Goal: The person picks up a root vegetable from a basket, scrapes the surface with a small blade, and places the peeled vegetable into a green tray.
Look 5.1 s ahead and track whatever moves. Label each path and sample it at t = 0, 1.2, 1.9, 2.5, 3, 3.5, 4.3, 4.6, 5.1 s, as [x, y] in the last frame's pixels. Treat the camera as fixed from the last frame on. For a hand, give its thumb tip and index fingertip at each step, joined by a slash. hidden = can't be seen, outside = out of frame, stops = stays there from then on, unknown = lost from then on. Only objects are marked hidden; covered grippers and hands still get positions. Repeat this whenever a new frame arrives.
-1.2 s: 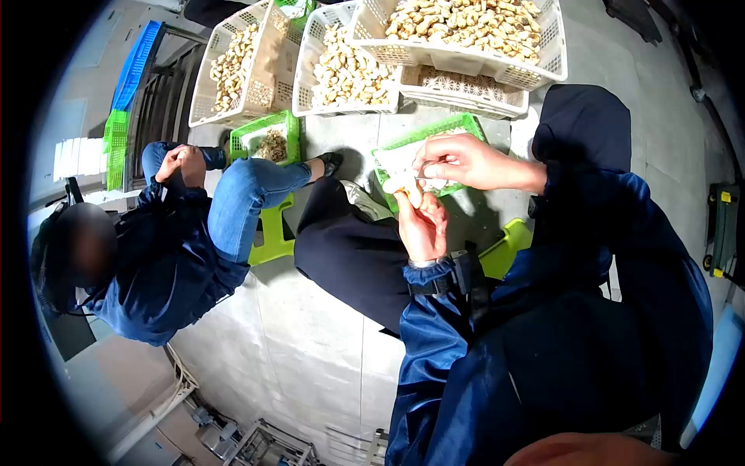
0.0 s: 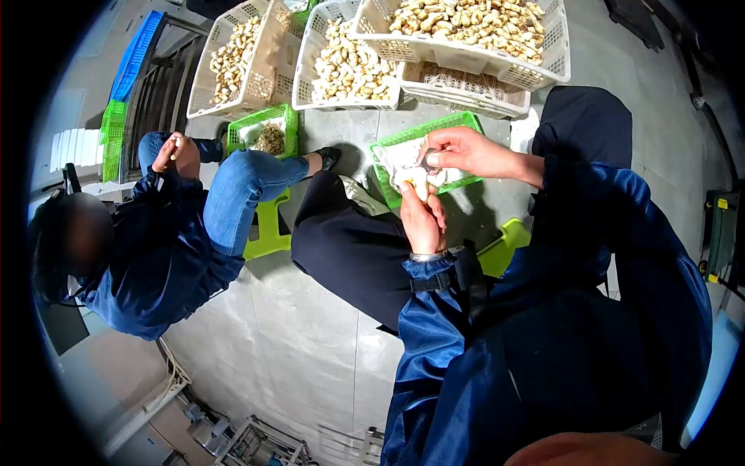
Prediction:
small metal blade: [430, 160] [437, 140] [429, 156] [444, 145] [426, 162] [432, 123] [417, 124] [420, 166] [422, 168]
left hand: [400, 182]/[430, 185] [424, 180]/[417, 169] [402, 182]/[429, 166] [405, 179]/[421, 173] [436, 176]/[433, 169] [424, 176]/[411, 162] [414, 178]/[405, 169] stops
right hand: [430, 157]/[427, 161] [441, 137]/[447, 143] [434, 149]/[428, 152] [444, 146]/[450, 149] [430, 162]/[437, 163] [441, 114]/[439, 122] [418, 112]/[429, 121] [434, 165]/[427, 158] [426, 163]/[425, 160]

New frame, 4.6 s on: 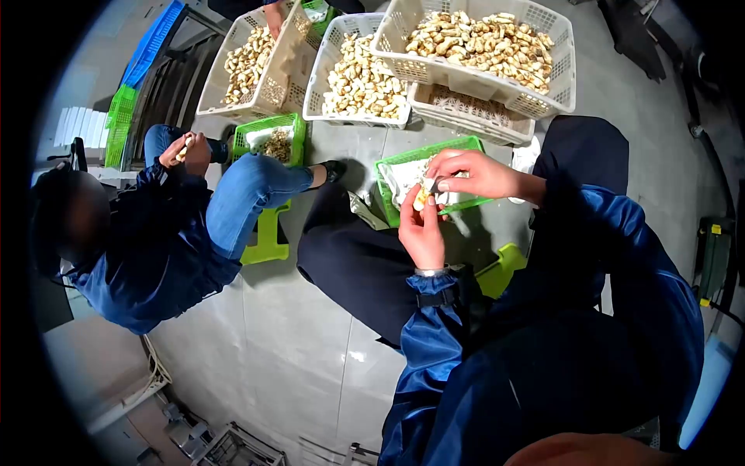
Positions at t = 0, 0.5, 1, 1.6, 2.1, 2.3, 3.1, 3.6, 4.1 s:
small metal blade: [431, 185] [432, 187] [443, 160] [402, 73] [423, 73] [431, 74] [462, 77] [452, 49] [443, 27]
left hand: [431, 196]/[420, 183] [428, 198]/[415, 185] [426, 198]/[413, 185] [427, 198]/[422, 193] [431, 184]/[414, 177] [429, 181]/[419, 176] [439, 186]/[438, 177] [437, 183]/[405, 174] [445, 183]/[442, 178]
right hand: [444, 185]/[437, 178] [437, 183]/[435, 180] [445, 158]/[448, 155] [405, 68]/[408, 78] [493, 43]/[493, 43] [482, 59]/[480, 60] [460, 74]/[462, 79] [461, 38]/[470, 36] [443, 24]/[447, 27]

